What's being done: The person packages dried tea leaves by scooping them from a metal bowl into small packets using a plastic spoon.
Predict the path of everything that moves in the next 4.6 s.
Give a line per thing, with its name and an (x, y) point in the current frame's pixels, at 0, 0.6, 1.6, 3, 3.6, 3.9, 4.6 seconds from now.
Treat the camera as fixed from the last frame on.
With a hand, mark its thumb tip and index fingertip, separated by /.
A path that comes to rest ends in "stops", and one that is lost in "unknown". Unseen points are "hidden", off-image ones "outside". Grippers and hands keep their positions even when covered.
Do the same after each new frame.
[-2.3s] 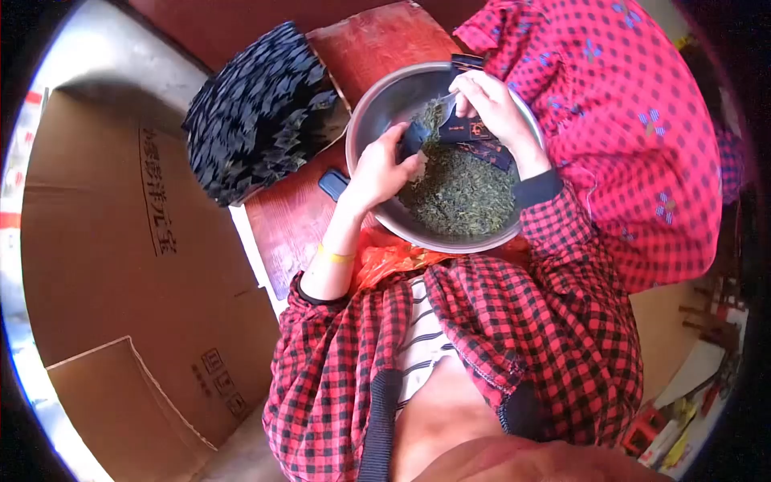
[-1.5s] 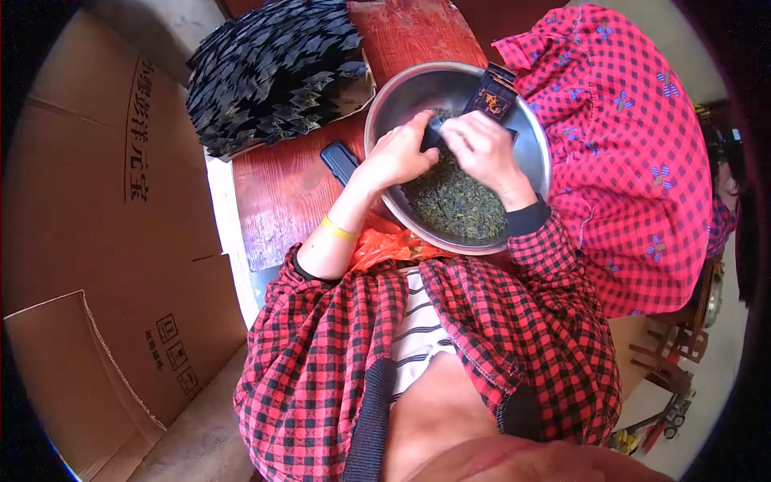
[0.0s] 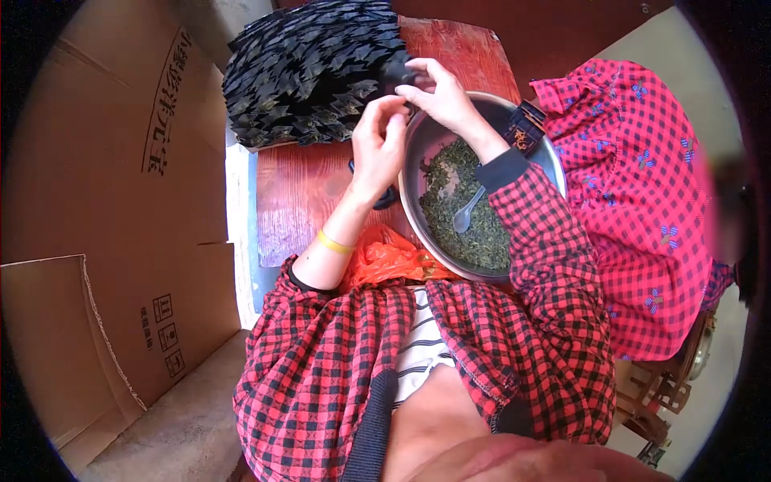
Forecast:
clear plastic spoon: (466, 212) (466, 212) (466, 212) (466, 212) (466, 212) (476, 195) (492, 165)
small dark tea packet: hidden (516, 138) (469, 121) (471, 114) (461, 100) (462, 102) (462, 96)
small dark tea packet: (524, 128) (524, 128) (524, 128) (503, 114) (529, 128) (506, 127) (506, 127)
left hand: (399, 114)/(399, 101) (486, 135)/(482, 101) (475, 107)/(486, 115) (484, 131)/(466, 109) (478, 115)/(455, 96) (481, 112)/(467, 100) (481, 109)/(462, 95)
right hand: (400, 90)/(406, 66) (527, 134)/(534, 123) (467, 170)/(473, 162) (498, 118)/(512, 90) (539, 113)/(541, 105) (498, 169)/(493, 157) (498, 166)/(498, 161)

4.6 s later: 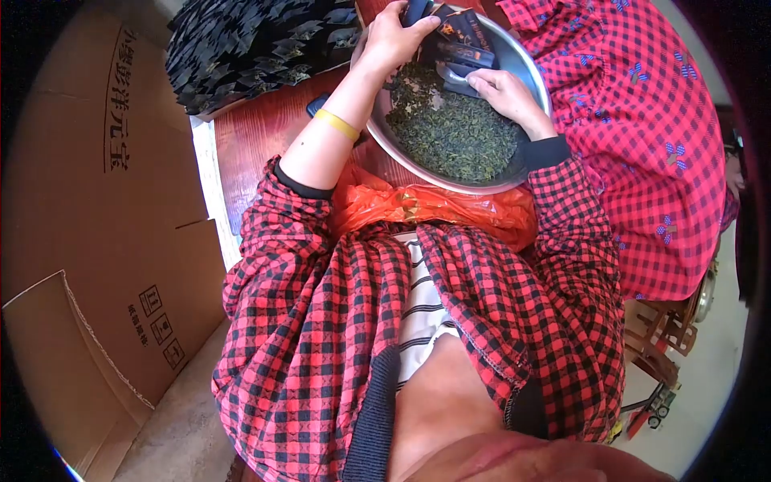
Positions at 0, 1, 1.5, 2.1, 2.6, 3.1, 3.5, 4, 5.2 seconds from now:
clear plastic spoon: (452, 75) (418, 100) (451, 86) (458, 33) (438, 109) (445, 40) (435, 73) (437, 104) (449, 41)
metal bowl of tea leaves: (452, 96) (450, 85) (450, 78) stops
small dark tea packet: (416, 12) (418, 41) (423, 50) (419, 45) (419, 42) (419, 50) (416, 36) (418, 41) (412, 37)
left hand: (439, 22)/(417, 13) (433, 61)/(412, 30) (434, 73)/(420, 39) (435, 67)/(413, 34) (429, 64)/(410, 31) (430, 70)/(414, 37) (429, 57)/(406, 28) stops
right hand: (471, 83)/(471, 78) (427, 87)/(421, 85) (470, 52)/(460, 63) (492, 37)/(490, 34) (446, 74)/(442, 86) (481, 43)/(472, 39) (453, 62)/(449, 61) (449, 76)/(444, 87) (473, 46)/(467, 39)

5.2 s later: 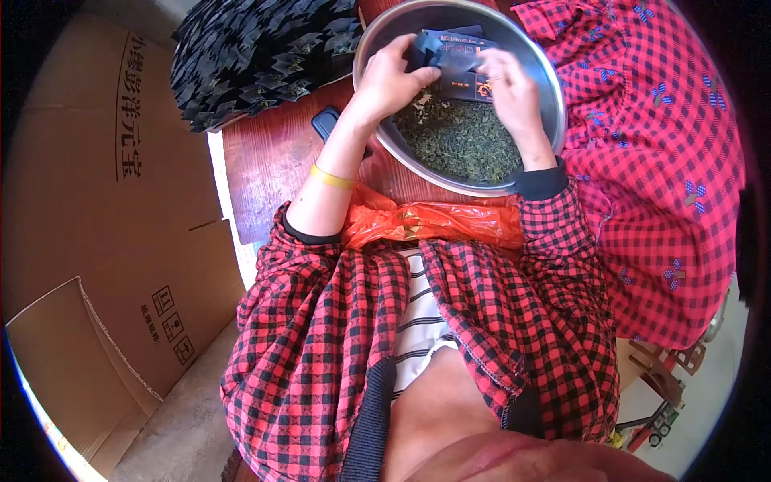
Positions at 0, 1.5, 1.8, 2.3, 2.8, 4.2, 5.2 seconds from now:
clear plastic spoon: (458, 58) (451, 130) (453, 124) (455, 57) (440, 122) stops
small dark tea packet: (420, 52) (416, 50) (420, 55) (425, 69) (422, 58) (440, 78) (380, 11)
left hand: (433, 74)/(418, 37) (433, 71)/(412, 42) (432, 75)/(418, 43) (438, 90)/(426, 54) (432, 79)/(419, 45) (439, 83)/(446, 74) (320, 15)/outside
right hand: (484, 62)/(479, 55) (454, 115)/(454, 114) (467, 91)/(461, 100) (499, 65)/(490, 56) (450, 110)/(447, 106) (450, 96)/(458, 80) (417, 5)/outside

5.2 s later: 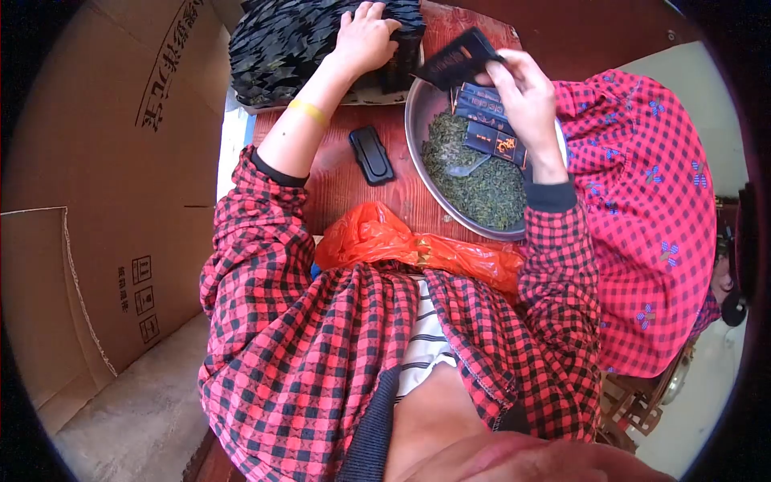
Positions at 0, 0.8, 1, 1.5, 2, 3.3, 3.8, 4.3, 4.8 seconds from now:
small dark tea packet: (458, 59) (371, 68) (368, 67) (387, 75) (402, 56) hidden hidden hidden hidden
small dark tea packet: (484, 106) (484, 106) (484, 106) (484, 106) hidden (497, 113) (470, 122) (467, 125) (468, 130)
left hand: (393, 41)/(396, 23) (407, 13)/(387, 13) (368, 35)/(360, 10) (386, 53)/(375, 18) (388, 32)/outside (470, 120)/(479, 97) (399, 73)/(395, 60) (362, 76)/(360, 76) (363, 72)/(368, 66)
right hand: (490, 65)/(488, 56) (372, 74)/(395, 74) (364, 63)/(388, 64) (386, 64)/(397, 60) (397, 38)/(406, 24) (482, 117)/(479, 103) (488, 118)/(484, 107) (481, 119)/(477, 109) (480, 122)/(476, 111)

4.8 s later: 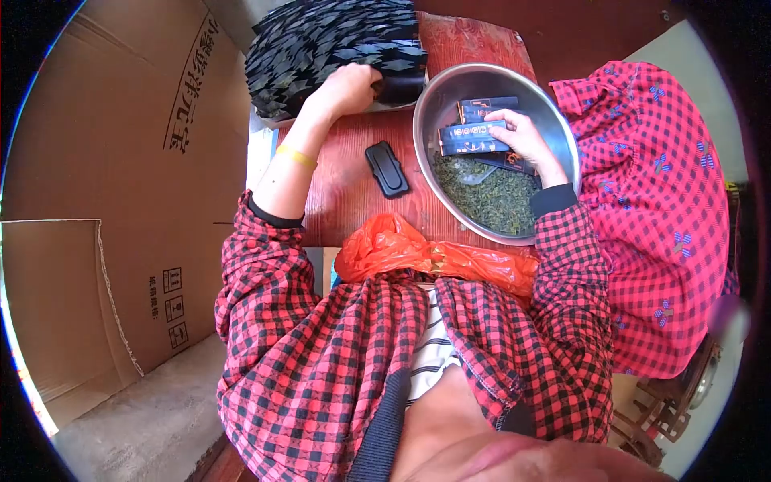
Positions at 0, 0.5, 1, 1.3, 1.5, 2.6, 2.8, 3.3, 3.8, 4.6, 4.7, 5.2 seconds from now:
small dark tea packet: (392, 87) (538, 82) (524, 96) (509, 106) (490, 123) (492, 154) stops
small dark tea packet: hidden (434, 95) (441, 123) (443, 138) (443, 138) (498, 100) (513, 100) (480, 90) (464, 110) (470, 124) (471, 124) (477, 134)
small dark tea packet: hidden hidden hidden hidden hidden hidden hidden hidden hidden (526, 84) (528, 91) (475, 96)
left hand: (372, 91)/(376, 85) (512, 92)/(520, 80) (481, 110)/(482, 99) (390, 106)/(385, 85) (330, 91)/(337, 81) (388, 34)/(374, 5) (389, 39)/(371, 8) (439, 40)/(433, 6) (479, 98)/(457, 54) (485, 118)/(460, 79) (485, 116)/(459, 79) (478, 96)/(451, 62)
right hand: (489, 130)/(484, 119) (523, 92)/(516, 68) (520, 91)/(520, 80) (525, 88)/(521, 77) (513, 93)/(524, 78) (507, 89)/(506, 80) (527, 94)/(529, 85) (499, 86)/(498, 76) (492, 123)/(491, 107) (510, 97)/(537, 79) (516, 98)/(544, 82) (481, 118)/(478, 108)

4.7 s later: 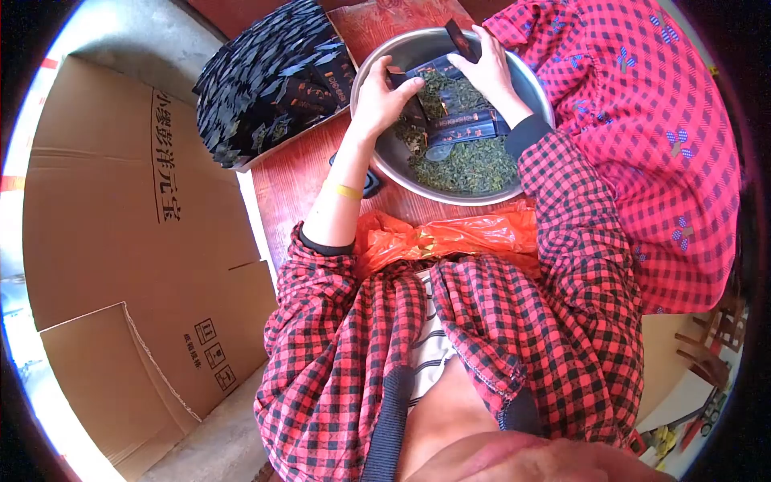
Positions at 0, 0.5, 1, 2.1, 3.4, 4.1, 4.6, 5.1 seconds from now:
clear plastic spoon: (440, 152) (440, 152) (440, 152) (440, 152) (440, 152) (440, 152) (421, 130) (406, 154)
small dark tea packet: (410, 99) (419, 106) (419, 106) (426, 84) (401, 115) stops
small dark tea packet: (461, 41) (407, 69) (422, 74) (395, 57) (407, 61) (392, 55) (404, 63) (400, 52)
left hand: (423, 85)/(387, 59) (407, 69)/(369, 48) (421, 93)/(410, 67) (414, 72)/(392, 56) (423, 80)/(411, 66) (412, 71)/(402, 60) (416, 83)/(390, 59) (417, 65)/(409, 49)
right hand: (452, 52)/(473, 25) (423, 88)/(418, 79) (441, 69)/(436, 75) (452, 77)/(437, 64) (473, 67)/(471, 43) (468, 100)/(458, 91) (441, 135)/(444, 127) (421, 143)/(414, 140)

